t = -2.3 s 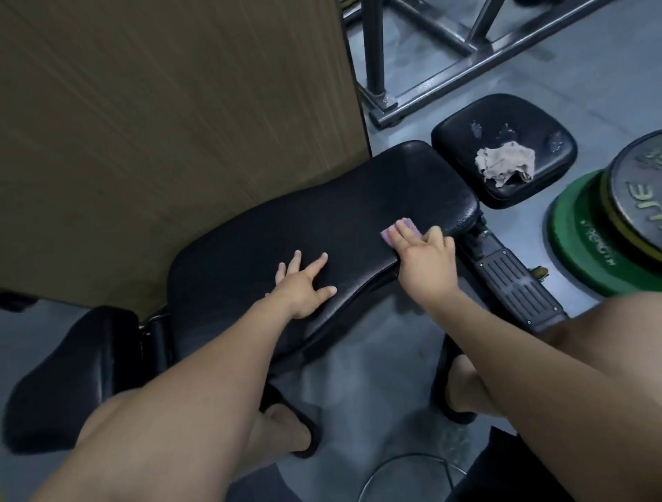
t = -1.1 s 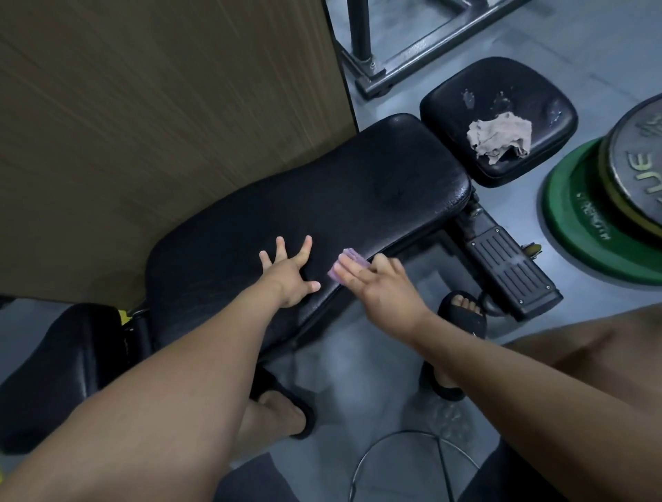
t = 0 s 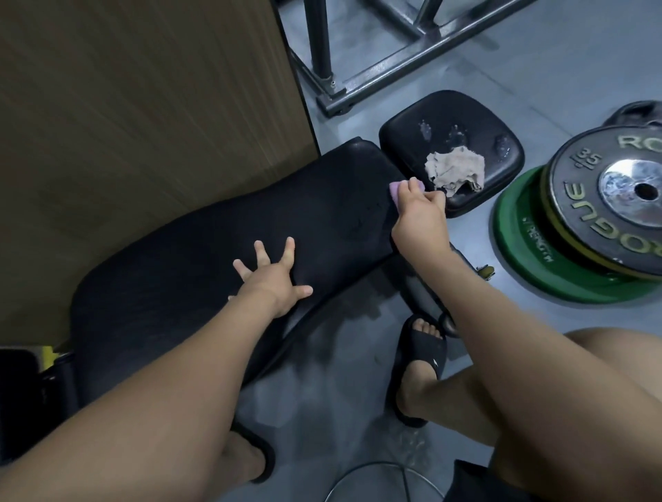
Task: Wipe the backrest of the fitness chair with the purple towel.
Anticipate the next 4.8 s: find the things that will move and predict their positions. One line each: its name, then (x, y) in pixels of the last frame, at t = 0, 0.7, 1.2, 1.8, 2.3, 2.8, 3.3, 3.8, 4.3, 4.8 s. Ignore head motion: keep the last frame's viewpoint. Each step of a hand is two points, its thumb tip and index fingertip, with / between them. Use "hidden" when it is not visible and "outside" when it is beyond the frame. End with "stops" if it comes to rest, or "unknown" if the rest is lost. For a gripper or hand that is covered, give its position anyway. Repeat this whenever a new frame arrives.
purple towel: (397, 193) (376, 183) (366, 196) (335, 233) (324, 221) (341, 172) (311, 178) (286, 179) (344, 143) (356, 146)
right hand: (417, 221)/(397, 204) (386, 197)/(375, 187) (377, 207)/(368, 203) (364, 248)/(344, 236) (343, 228)/(319, 222) (356, 188)/(342, 174) (327, 198)/(315, 187) (304, 191)/(289, 182) (358, 154)/(346, 144) (372, 160)/(356, 149)

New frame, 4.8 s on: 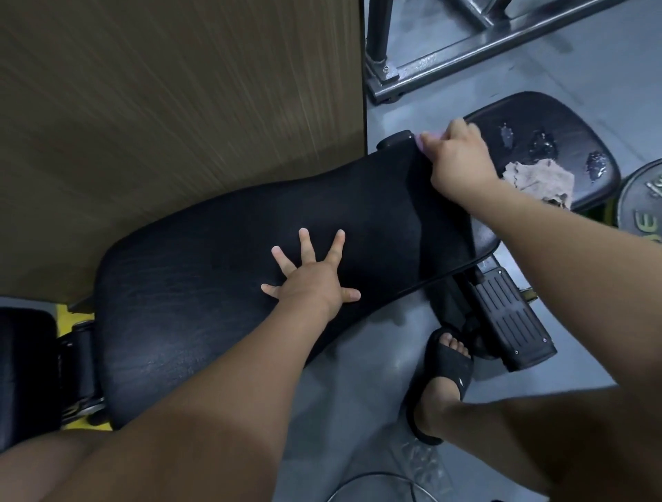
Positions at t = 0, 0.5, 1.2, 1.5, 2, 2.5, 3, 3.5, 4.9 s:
purple towel: (425, 142) (475, 193) (363, 152) (336, 161) (291, 175) (240, 185) (300, 171) (353, 153) hidden
left hand: (358, 294)/(342, 231) (359, 294)/(344, 226) (311, 235)/(295, 219) (308, 241)/(292, 221) stops
right hand: (441, 160)/(424, 145) (489, 226)/(485, 208) (362, 150)/(360, 156) (321, 165)/(320, 172) (295, 171)/(295, 183) (245, 183)/(247, 192) (306, 168)/(315, 182) (365, 155)/(361, 153) (393, 125)/(402, 140)

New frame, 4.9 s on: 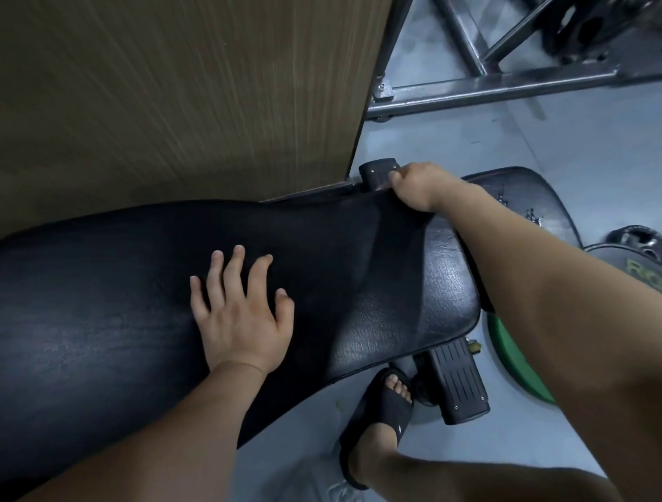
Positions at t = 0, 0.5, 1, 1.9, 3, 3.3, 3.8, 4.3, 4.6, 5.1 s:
purple towel: hidden hidden (437, 192) hidden (430, 229) (422, 241) (416, 302) (370, 275) (439, 222) (363, 254)
right hand: (393, 170)/(397, 184) (407, 179)/(410, 192) (430, 201)/(439, 196) (466, 287)/(472, 287) (438, 271)/(416, 224) (432, 286)/(406, 237) (422, 353)/(402, 300) (387, 313)/(358, 275) (437, 265)/(422, 218) (388, 285)/(352, 254)

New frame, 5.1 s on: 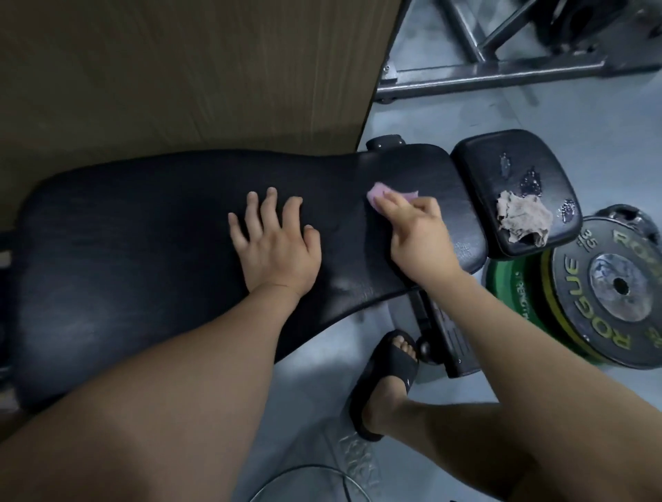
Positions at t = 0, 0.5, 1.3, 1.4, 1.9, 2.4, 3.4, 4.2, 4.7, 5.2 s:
purple towel: (386, 196) (322, 274) (231, 255) (194, 304) (138, 313) (131, 326) (402, 309) (346, 327) (308, 351) (285, 367)
left hand: (304, 228)/(294, 202) (243, 259)/(242, 218) (157, 355)/(112, 294) (154, 360)/(112, 295) (152, 358)/(99, 293) (129, 369)/(64, 304) (212, 351)/(226, 318) (276, 361)/(300, 308) (256, 358)/(298, 306) (257, 355)/(298, 302)
right hand: (409, 223)/(376, 196) (359, 294)/(313, 278) (260, 287)/(218, 262) (236, 324)/(184, 314) (179, 326)/(131, 320) (185, 342)/(122, 339) (410, 325)/(408, 301) (339, 326)/(349, 330) (302, 356)/(322, 356) (280, 369)/(300, 363)

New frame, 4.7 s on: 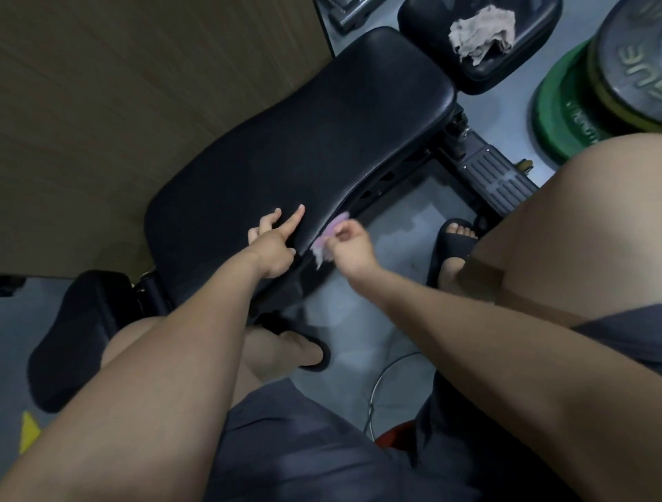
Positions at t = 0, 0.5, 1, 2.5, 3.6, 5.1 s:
purple towel: (328, 236) (318, 254) (378, 180) (355, 206) (446, 123) (420, 40)
left hand: (288, 249)/(303, 205) (289, 248)/(302, 202) (287, 248)/(302, 202) (345, 182)/(352, 137) (345, 183)/(353, 136) (335, 188)/(349, 132)
right hand: (329, 244)/(337, 234) (317, 258)/(326, 246) (381, 187)/(392, 176) (359, 212)/(366, 200) (448, 126)/(451, 115) (418, 81)/(410, 45)

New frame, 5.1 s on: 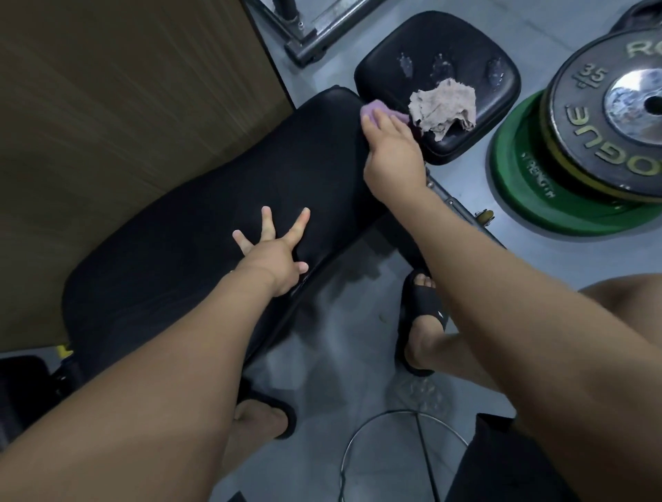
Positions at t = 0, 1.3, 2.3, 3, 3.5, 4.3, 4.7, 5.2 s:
purple towel: (380, 112) hidden (419, 157) (374, 241) (335, 208) (254, 216) (224, 208) (196, 194)
left hand: (292, 270)/(305, 209) (297, 267)/(306, 202) (303, 265)/(309, 207) (304, 266)/(307, 208) (249, 275)/(230, 246) (233, 312)/(175, 263) (233, 312)/(177, 264) (232, 313)/(163, 272)
right hand: (379, 154)/(369, 114) (364, 102)/(373, 111) (425, 179)/(408, 144) (377, 254)/(368, 263) (349, 227)/(343, 220) (285, 226)/(267, 225) (250, 212)/(235, 215) (222, 198)/(207, 199)

